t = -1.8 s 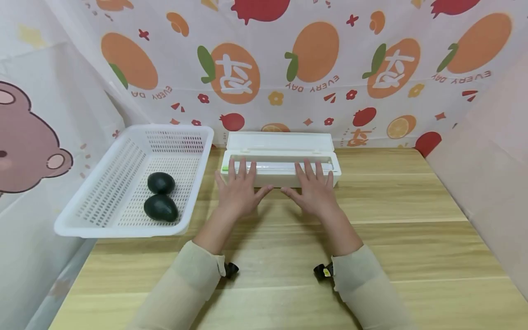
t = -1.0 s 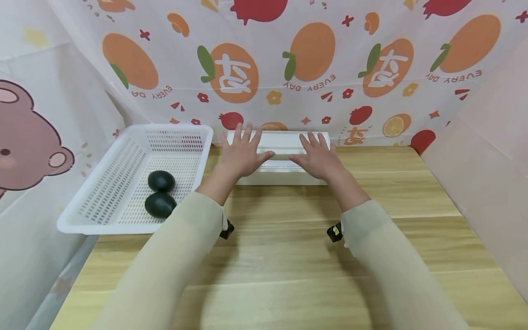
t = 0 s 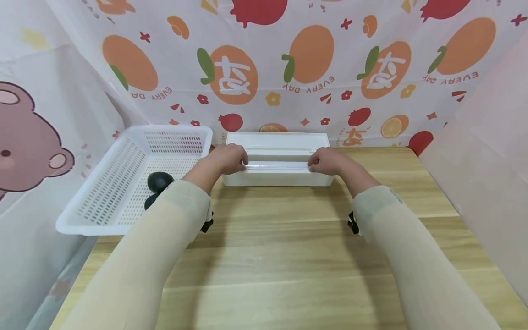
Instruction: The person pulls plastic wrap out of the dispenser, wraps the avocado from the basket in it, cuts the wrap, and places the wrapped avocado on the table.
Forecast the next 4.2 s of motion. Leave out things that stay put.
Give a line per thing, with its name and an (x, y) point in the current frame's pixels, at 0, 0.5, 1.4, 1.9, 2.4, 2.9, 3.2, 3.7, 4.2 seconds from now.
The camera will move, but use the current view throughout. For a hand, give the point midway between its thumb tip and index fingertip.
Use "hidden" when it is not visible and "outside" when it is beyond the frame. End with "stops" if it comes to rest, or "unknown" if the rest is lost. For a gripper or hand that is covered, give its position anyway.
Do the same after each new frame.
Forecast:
clear plastic wrap: (278, 166) (279, 166) (281, 161) (281, 158) (281, 155) stops
left hand: (232, 168) (230, 169) (232, 153) (231, 149) (233, 144) (232, 141) (230, 146) (227, 141) (225, 136)
right hand: (296, 168) (299, 167) (302, 155) (303, 150) (305, 147) (305, 144) (306, 144) (307, 146) (313, 143)

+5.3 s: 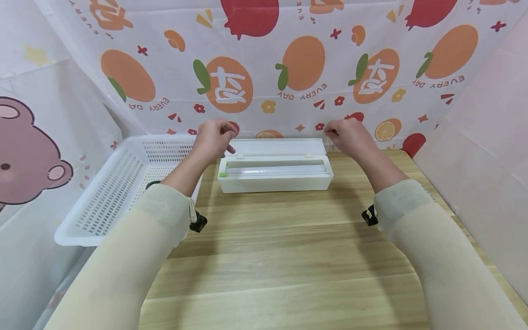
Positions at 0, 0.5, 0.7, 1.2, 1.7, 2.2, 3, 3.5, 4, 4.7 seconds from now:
clear plastic wrap: (277, 151) (278, 150) (278, 150) (278, 148) (278, 148) (278, 146) (279, 143) (278, 139) (277, 135) (278, 133)
left hand: (222, 133) (222, 129) (224, 131) (223, 127) (222, 124) (221, 121) (219, 113) (216, 105) (214, 99) (214, 96)
right hand: (312, 134) (313, 131) (313, 131) (313, 131) (310, 132) (313, 124) (316, 116) (318, 108) (317, 101) (318, 98)

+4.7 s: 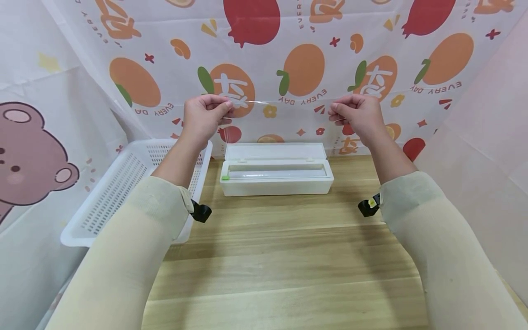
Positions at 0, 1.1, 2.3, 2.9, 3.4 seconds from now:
clear plastic wrap: (279, 137) (280, 129) (279, 119) (279, 112) (279, 106)
left hand: (217, 101) (214, 84) (207, 62) (203, 50) (203, 40)
right hand: (318, 103) (320, 85) (326, 62) (331, 48) (334, 40)

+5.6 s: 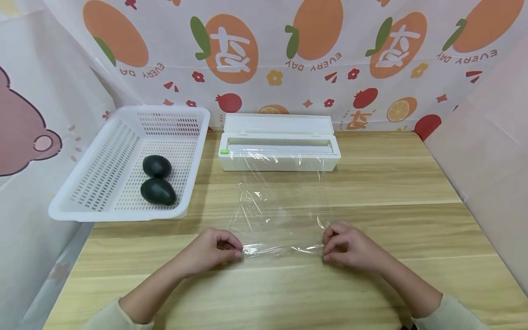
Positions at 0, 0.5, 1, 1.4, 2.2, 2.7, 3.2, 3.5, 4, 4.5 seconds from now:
dark green avocado: (158, 192) (158, 192) (158, 192) (158, 192) (163, 187) (161, 172) (163, 170) (183, 177) (232, 201) (270, 226)
left hand: (228, 256) (226, 265) (189, 215) (138, 187) (146, 187) (145, 175) (149, 172) (169, 178) (219, 201) (257, 227)
right hand: (311, 261) (314, 276) (315, 265) (315, 267) (315, 266) (315, 267) (315, 267) (314, 267) stops

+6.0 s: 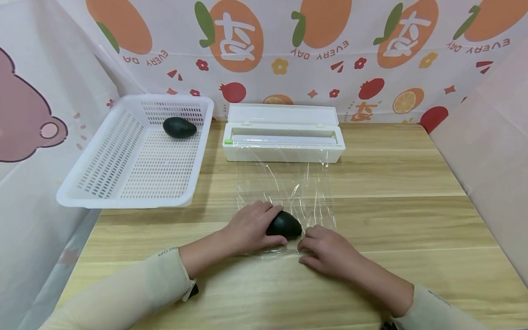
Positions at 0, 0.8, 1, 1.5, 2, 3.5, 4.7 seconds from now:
clear plastic wrap: (285, 199) (282, 192) (282, 192) (282, 188) (283, 186) (283, 181) (282, 180)
dark green avocado: (283, 225) (282, 223) (282, 223) (282, 219) (282, 218) (282, 213) (281, 208)
left hand: (271, 226) (277, 229) (275, 224) (272, 219) (271, 217) (267, 205) (267, 200)
right hand: (286, 257) (286, 236) (285, 230) (275, 223) (276, 220) (272, 206) (271, 204)

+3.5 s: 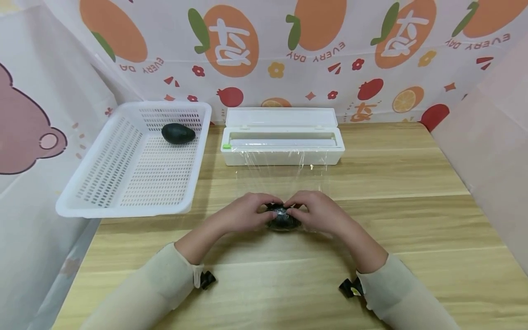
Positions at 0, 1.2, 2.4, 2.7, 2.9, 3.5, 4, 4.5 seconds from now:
dark green avocado: (282, 217) (280, 212) (284, 207) (284, 206) (284, 207) (284, 204) (285, 202) (282, 200)
right hand: (272, 210) (271, 209) (271, 199) (273, 187) (270, 189) (275, 195) (271, 202) (269, 186)

